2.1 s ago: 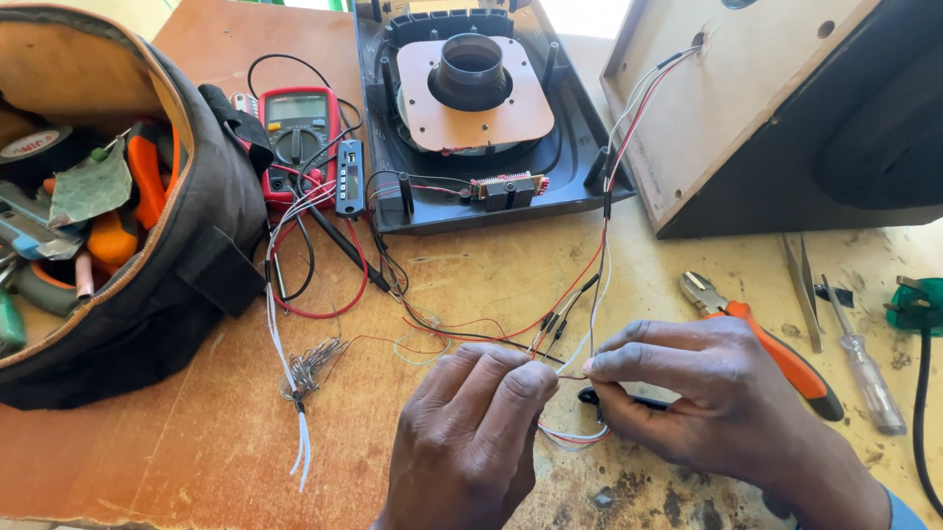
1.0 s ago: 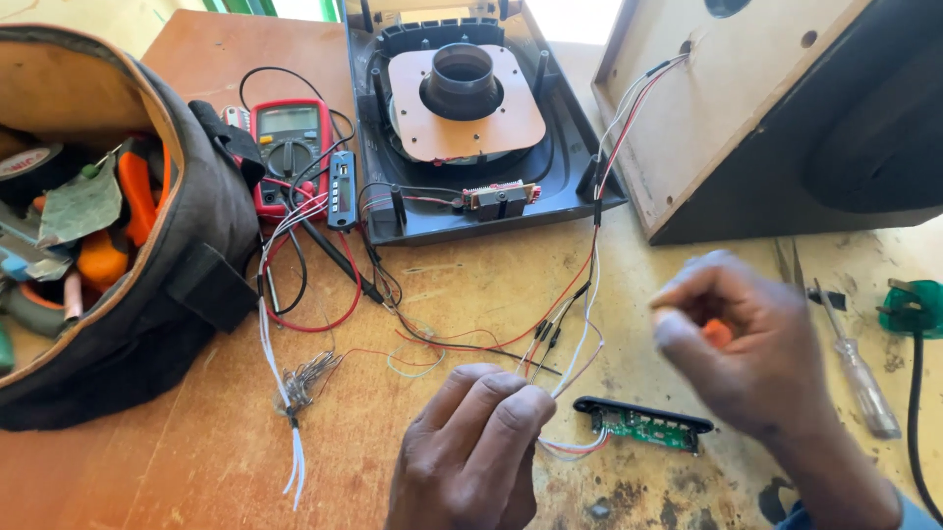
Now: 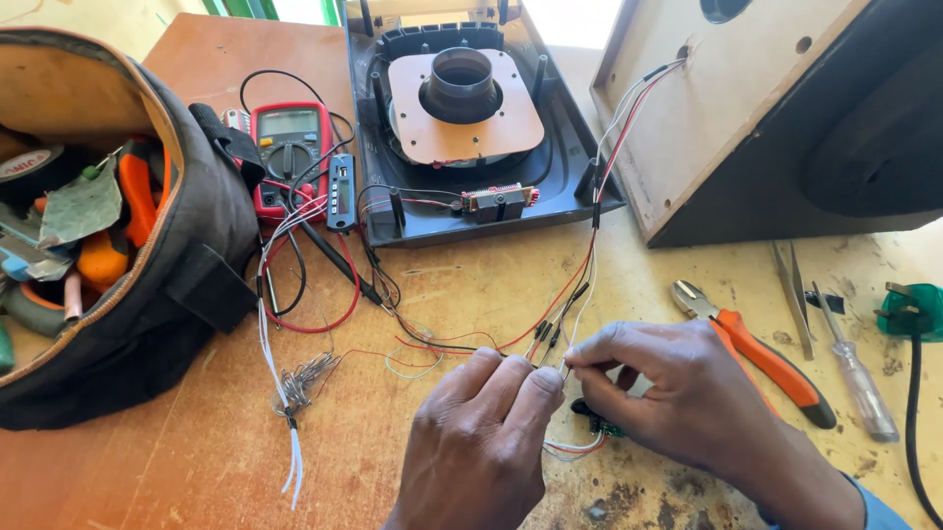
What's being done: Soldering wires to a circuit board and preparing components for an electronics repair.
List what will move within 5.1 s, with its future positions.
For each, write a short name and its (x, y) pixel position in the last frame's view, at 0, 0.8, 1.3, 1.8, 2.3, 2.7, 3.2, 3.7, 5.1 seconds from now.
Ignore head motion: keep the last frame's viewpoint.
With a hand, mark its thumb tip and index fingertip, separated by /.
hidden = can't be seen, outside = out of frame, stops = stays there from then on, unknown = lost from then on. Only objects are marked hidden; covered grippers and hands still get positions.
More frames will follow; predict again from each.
bundle of thin white, red and dark speaker wires: (576, 321) (570, 325) (563, 321) (577, 298) (589, 280) (581, 283) (577, 283) (565, 284) (557, 278)
left hand: (538, 387)/(555, 387) (542, 396)/(558, 400) (556, 395)/(551, 400) (585, 376)/(577, 338) (614, 348)/(615, 329) (607, 354)/(616, 340) (612, 365)/(617, 366) (614, 387)/(606, 389) (617, 390)/(631, 391)
right hand: (579, 373)/(573, 367) (588, 366)/(611, 397) (701, 280)/(711, 297) (581, 391)/(567, 367) (595, 373)/(587, 372) (651, 341)/(642, 316) (632, 370)/(634, 366) (627, 368)/(630, 374) (778, 356)/(779, 340)

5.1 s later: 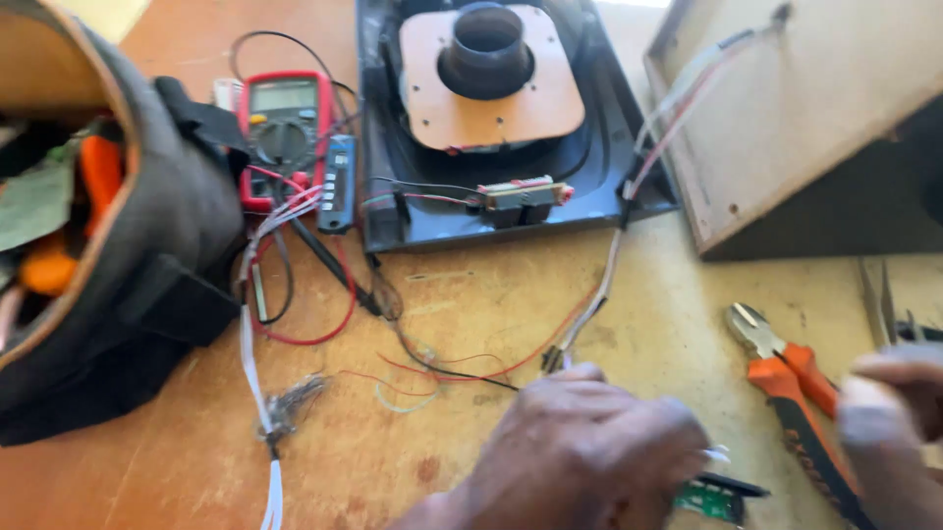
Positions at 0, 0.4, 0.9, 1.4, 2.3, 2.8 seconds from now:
left hand: (665, 458)/(683, 464) (688, 435)/(652, 449) (673, 446)/(639, 456) (676, 446)/(654, 445) (666, 395)/(653, 408) (671, 421)/(648, 436)
right hand: (857, 398)/(857, 377) (758, 385)/(755, 360) (681, 420)/(689, 415) (696, 401)/(701, 427) unknown

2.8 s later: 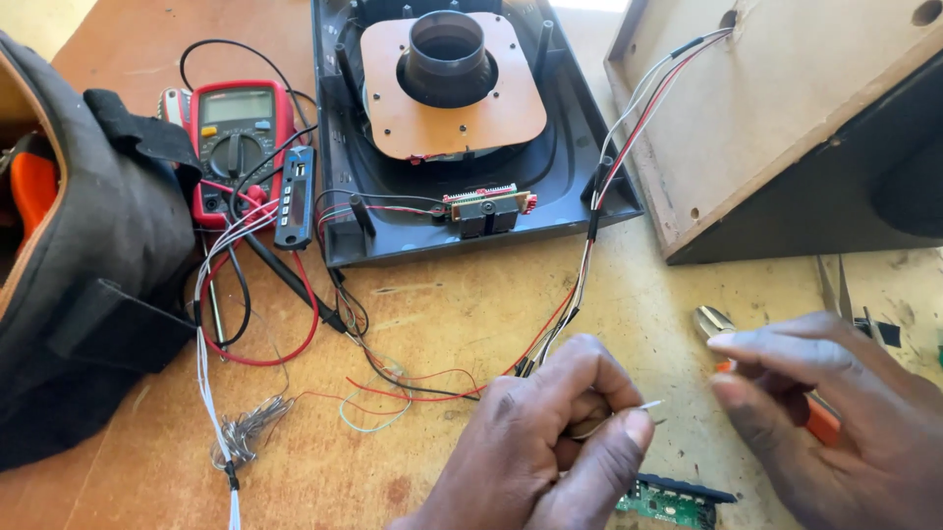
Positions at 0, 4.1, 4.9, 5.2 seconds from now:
bundle of thin white, red and dark speaker wires: (569, 314) hidden (521, 359) (521, 360)
left hand: (644, 423)/(623, 439) (509, 519)/(518, 511) (542, 511)/(550, 503) (540, 512)/(549, 495)
right hand: (717, 384)/(715, 337) (613, 436)/(601, 407) (580, 479)/(586, 413) (576, 476)/(581, 418)

